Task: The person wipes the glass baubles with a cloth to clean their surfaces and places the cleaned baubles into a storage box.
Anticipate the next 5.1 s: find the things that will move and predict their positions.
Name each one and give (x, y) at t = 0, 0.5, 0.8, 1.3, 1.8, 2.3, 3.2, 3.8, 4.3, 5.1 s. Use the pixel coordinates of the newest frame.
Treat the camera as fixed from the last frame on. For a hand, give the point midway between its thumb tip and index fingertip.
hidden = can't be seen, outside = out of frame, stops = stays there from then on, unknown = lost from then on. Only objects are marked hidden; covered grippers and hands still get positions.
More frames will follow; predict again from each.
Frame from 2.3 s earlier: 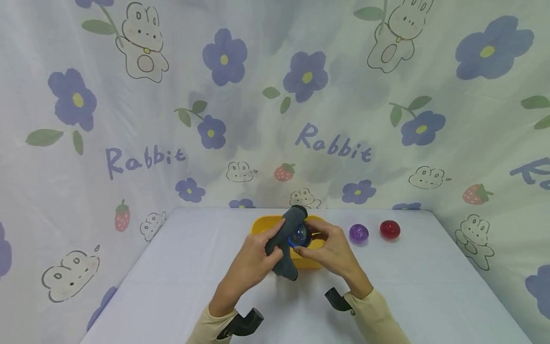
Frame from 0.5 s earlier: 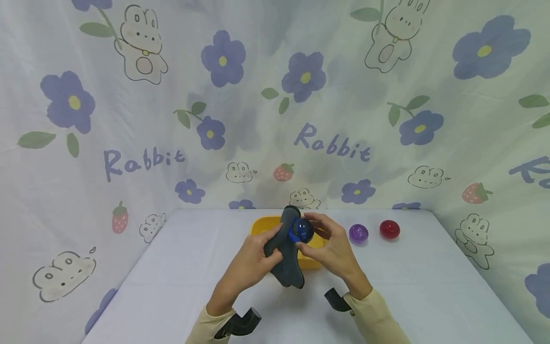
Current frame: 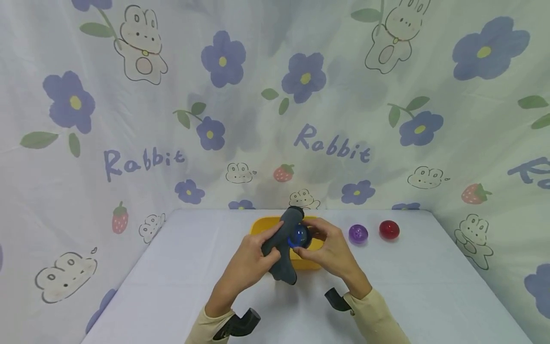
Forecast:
dark gray cleaning cloth: (281, 246) (280, 242) (279, 244) (282, 249) (283, 250) (282, 247) (279, 242) (278, 248) (283, 254) (281, 257)

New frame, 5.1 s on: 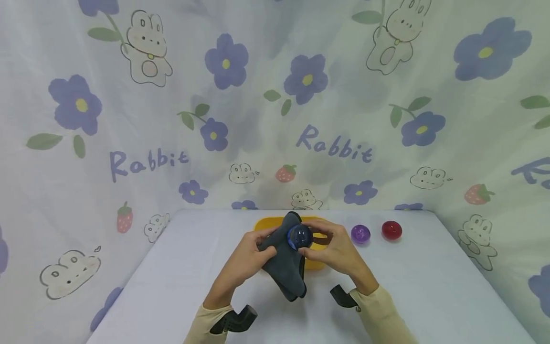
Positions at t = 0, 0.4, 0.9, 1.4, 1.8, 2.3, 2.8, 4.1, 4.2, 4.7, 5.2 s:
dark gray cleaning cloth: (284, 256) (279, 256) (271, 263) (268, 291) (262, 304) (258, 308) stops
blue glass bauble: (300, 238) (300, 240) (312, 224) (303, 218) (297, 215) (291, 217) (285, 222) (273, 233) (273, 234) (273, 238) (276, 238)
left hand: (268, 240) (258, 240) (245, 248) (240, 272) (236, 286) (230, 294) stops
right hand: (290, 240) (291, 236) (295, 228) (287, 224) (280, 223) (275, 225) (269, 229) (260, 241) (260, 243) (260, 247) (263, 238)

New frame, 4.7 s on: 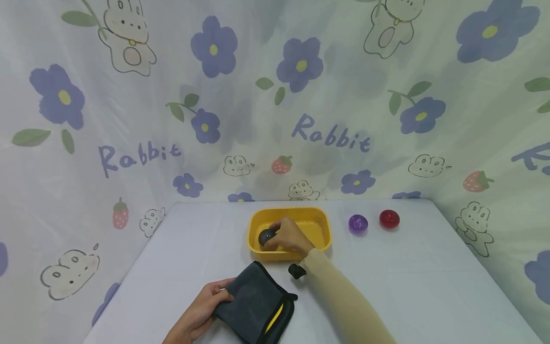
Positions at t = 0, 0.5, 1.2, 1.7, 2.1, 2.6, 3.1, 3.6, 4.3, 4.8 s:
dark gray cleaning cloth: (256, 303) (257, 303) (256, 304) (256, 304) (256, 304) (256, 304) (256, 304) (254, 304) (251, 292) (252, 260)
blue glass bauble: (267, 238) (270, 238) (275, 247) stops
purple glass bauble: (358, 224) (358, 224) (358, 224) (358, 224) (358, 224) (357, 224) (357, 226) (353, 227) (338, 223) (324, 223)
left hand: (228, 291) (228, 291) (227, 290) (227, 290) (227, 291) (227, 291) (227, 292) (225, 290) (227, 271) (227, 242)
right hand: (257, 241) (259, 232) (318, 207) (352, 216) (352, 222) (351, 224) (350, 226) (346, 227) (333, 222) (318, 224)

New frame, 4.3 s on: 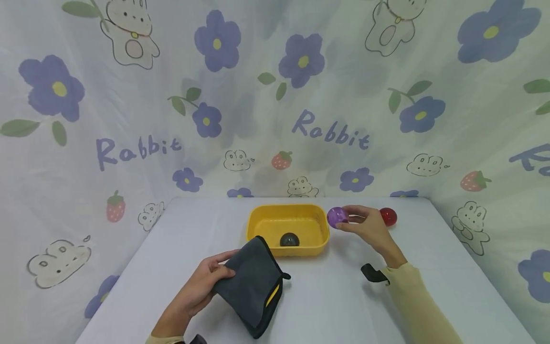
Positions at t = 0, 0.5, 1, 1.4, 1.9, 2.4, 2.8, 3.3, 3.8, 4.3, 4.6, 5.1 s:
dark gray cleaning cloth: (252, 285) (253, 254) (263, 234) (273, 231) (278, 227) (277, 228) (276, 227) (277, 227) (277, 228) (278, 227) (277, 228) (275, 230)
purple glass bauble: (338, 218) (324, 218) (307, 219) (294, 223) (294, 224) (291, 226) (291, 223) (292, 220) (293, 223) (293, 226) stops
left hand: (228, 265) (229, 236) (239, 219) (256, 216) (269, 221) stops
right hand: (332, 218) (318, 219) (300, 221) (287, 225) (286, 226) (285, 227) (285, 225) (285, 223) (286, 224) (285, 226) stops

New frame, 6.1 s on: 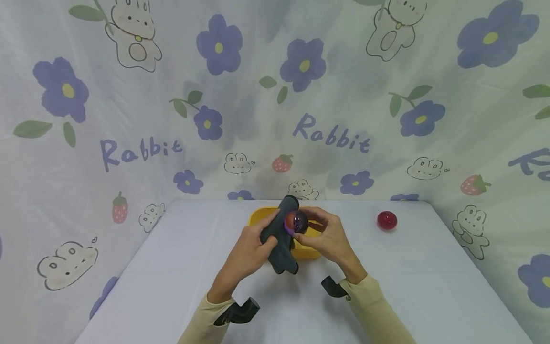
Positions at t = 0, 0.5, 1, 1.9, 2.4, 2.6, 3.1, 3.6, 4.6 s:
right hand: (288, 225) (285, 230) (283, 234) (289, 224) (290, 224) (289, 225) (285, 231) (283, 235) (287, 225)

